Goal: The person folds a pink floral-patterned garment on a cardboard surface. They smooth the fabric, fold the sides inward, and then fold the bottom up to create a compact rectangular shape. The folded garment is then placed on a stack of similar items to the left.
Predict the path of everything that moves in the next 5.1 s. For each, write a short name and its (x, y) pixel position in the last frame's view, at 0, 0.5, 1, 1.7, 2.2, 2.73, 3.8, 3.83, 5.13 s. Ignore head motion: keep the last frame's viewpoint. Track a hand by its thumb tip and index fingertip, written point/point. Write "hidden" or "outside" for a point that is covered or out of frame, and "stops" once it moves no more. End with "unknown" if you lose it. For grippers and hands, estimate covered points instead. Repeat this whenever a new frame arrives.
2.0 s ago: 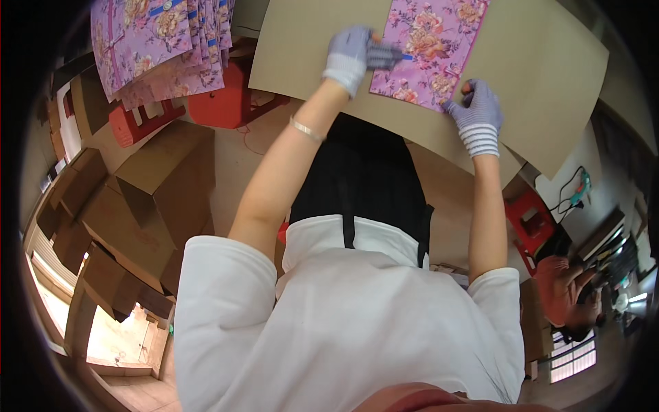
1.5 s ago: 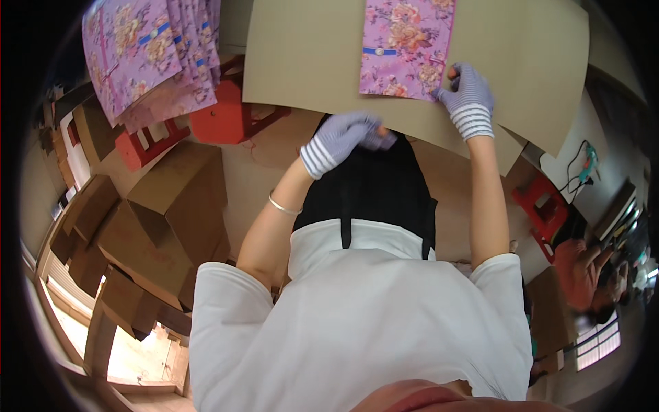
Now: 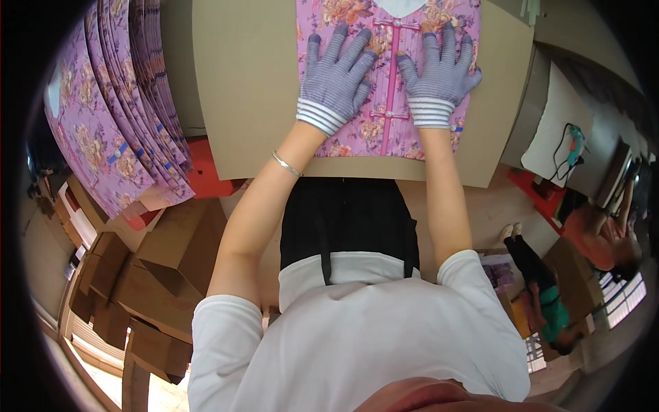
pink floral garment-shaped cardboard sheet: (391, 62) (391, 54) (388, 52) (387, 50) (379, 60) (385, 49) (82, 139) stops
pink floral garment-shaped cardboard sheet: (252, 88) (252, 88) (252, 88) (252, 88) (252, 88) (252, 88) (361, 54) (360, 55) (358, 74)
left hand: (364, 79)/(372, 51) (364, 83)/(371, 58) (364, 83)/(369, 56) (361, 88)/(377, 59) (350, 86)/(370, 55) (295, 75)/(280, 69) (300, 127)/(290, 96) (306, 126)/(296, 95) (342, 106)/(333, 74)
right hand: (401, 56)/(428, 35) (399, 40)/(420, 17) (398, 31)/(416, 7) (416, 87)/(411, 53) (409, 9)/outside (451, 120)/(456, 104) (488, 100)/(509, 98) (490, 103)/(512, 101) (371, 95)/(380, 69)

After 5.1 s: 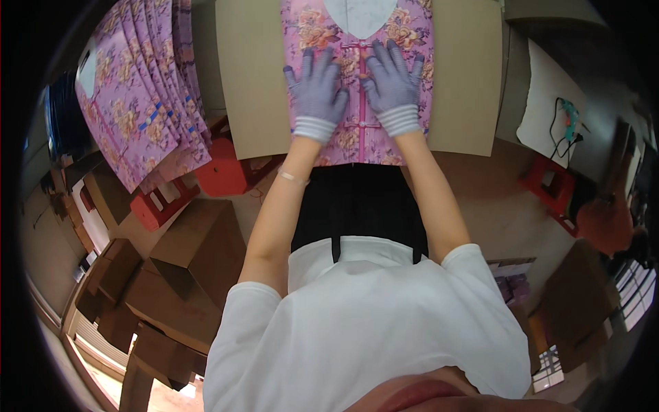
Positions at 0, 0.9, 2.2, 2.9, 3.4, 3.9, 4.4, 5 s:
pink floral garment-shaped cardboard sheet: (359, 72) (358, 69) (368, 64) (371, 59) (369, 56) (367, 62) (362, 61) (358, 62)
left hand: (343, 89)/(333, 61) (331, 60)/(315, 33) (344, 52)/(334, 27) (348, 51)/(339, 29) (370, 61)/(369, 35) (361, 60)/(361, 30) (357, 57)/(359, 28) (361, 54)/(356, 25)
right hand: (367, 77)/(373, 55) (404, 50)/(419, 24) (370, 51)/(387, 28) (371, 51)/(385, 27) (375, 46)/(382, 21) (391, 105)/(381, 77) outside (370, 115)/(371, 92)

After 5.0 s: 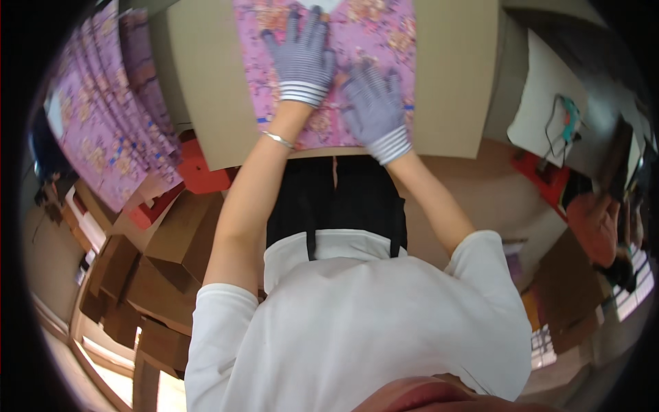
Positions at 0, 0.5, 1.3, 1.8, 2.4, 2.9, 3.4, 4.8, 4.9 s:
pink floral garment-shaped cardboard sheet: (332, 57) (340, 58) (347, 53) (347, 70) (346, 59) (338, 51) (335, 58) (340, 48) (340, 50)
left hand: (333, 50)/(326, 17) outside (310, 172)/(307, 155) (261, 28)/(283, 29) (278, 150)/(289, 150) (263, 63)/(281, 61) (238, 24)/(260, 19) outside outside
right hand: (344, 118)/(343, 93) (343, 66)/(337, 33) (358, 99)/(342, 74) (384, 29)/(376, 0) (407, 183)/(401, 167) (421, 83)/(422, 72) (421, 91)/(409, 95) (339, 59)/(339, 31) (340, 61)/(338, 34)

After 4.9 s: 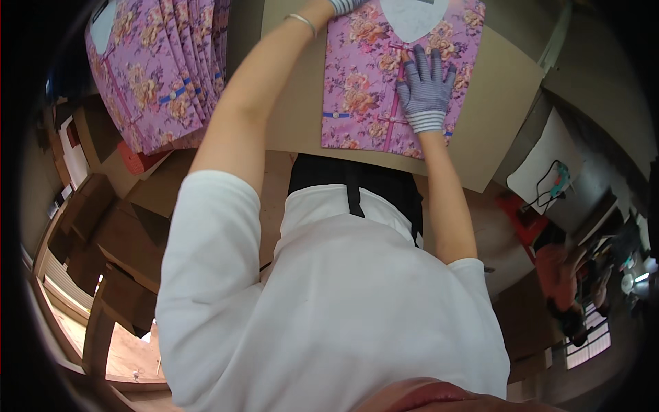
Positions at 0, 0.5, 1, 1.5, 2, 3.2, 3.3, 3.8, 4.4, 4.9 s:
pink floral garment-shaped cardboard sheet: (399, 70) (403, 75) (407, 78) (399, 56) (167, 45) (135, 61) stops
pink floral garment-shaped cardboard sheet: (494, 108) (494, 108) (494, 108) (494, 108) (494, 108) (397, 74) (389, 80) (390, 70) stops
long translucent glue stick: hidden hidden hidden hidden hidden (549, 60) (549, 60) (549, 56) (548, 49) (547, 43)
left hand: outside (379, 49)/(392, 16) (367, 157)/(376, 136) (343, 120)/(343, 112) (139, 133)/(132, 119) (313, 92)/(311, 65) (311, 102)/(305, 72) (321, 113)/(305, 72) (321, 115)/(306, 74) unknown
right hand: (398, 80)/(405, 58) (404, 79)/(409, 55) (407, 71)/(413, 48) (413, 66)/(419, 43) (469, 137)/(471, 127) (478, 143)/(483, 142) (470, 149)/(476, 148) (524, 65)/(524, 61) (528, 55)/(530, 52) (525, 50)/(528, 50)

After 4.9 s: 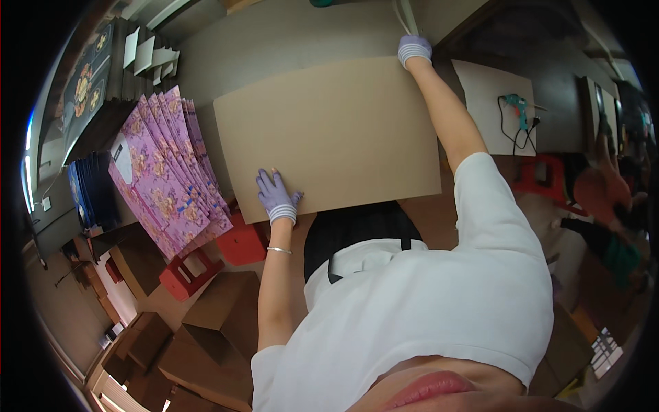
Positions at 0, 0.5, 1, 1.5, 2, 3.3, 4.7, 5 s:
pink floral garment-shaped cardboard sheet: (329, 136) (329, 136) (329, 136) (329, 136) (329, 136) (333, 117) stops
long translucent glue stick: (409, 22) (404, 3) (427, 37) (509, 91) (466, 53) hidden hidden hidden
right hand: (407, 43)/(411, 41) (408, 35)/(413, 35) (449, 90)/(454, 89) (499, 150)/(502, 146) (465, 60)/(467, 60) (429, 121)/(440, 108) (420, 114)/(444, 99) (424, 106)/(447, 97)

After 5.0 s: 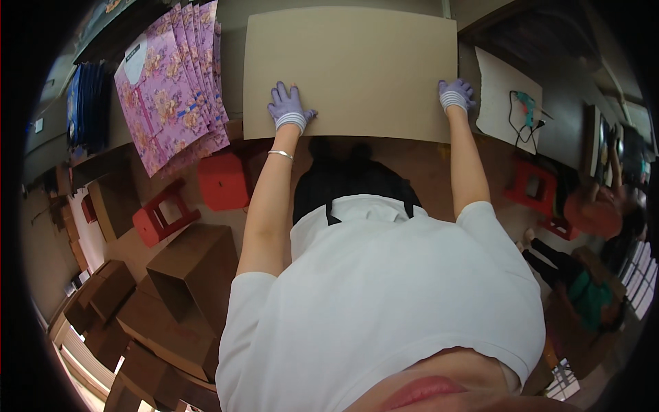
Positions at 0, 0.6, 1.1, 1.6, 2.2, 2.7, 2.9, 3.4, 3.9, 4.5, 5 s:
pink floral garment-shaped cardboard sheet: (352, 70) (357, 69) (362, 79) (341, 80) (354, 66) (340, 78) (348, 73) (354, 69) (356, 77) (349, 75) (366, 88)
left hand: (313, 113)/(290, 84) (292, 98)/(267, 82) (242, 94)/(236, 84) (250, 106)/(245, 95) (246, 95)/(243, 81) (218, 127)/(216, 114) (239, 102)/(233, 84) (350, 88)/(345, 69) (338, 72)/(326, 50) (265, 79)/(251, 61) (332, 49)/(323, 27)
right hand: (438, 81)/(460, 79) (463, 82)/(464, 84) (461, 92)/(472, 77) (449, 87)/(446, 71) (448, 75)/(455, 67) (462, 86)/(463, 84) (461, 72)/(464, 74) (362, 77)/(366, 60) (382, 63)/(388, 44) (465, 92)/(473, 81) (375, 95)/(374, 86)

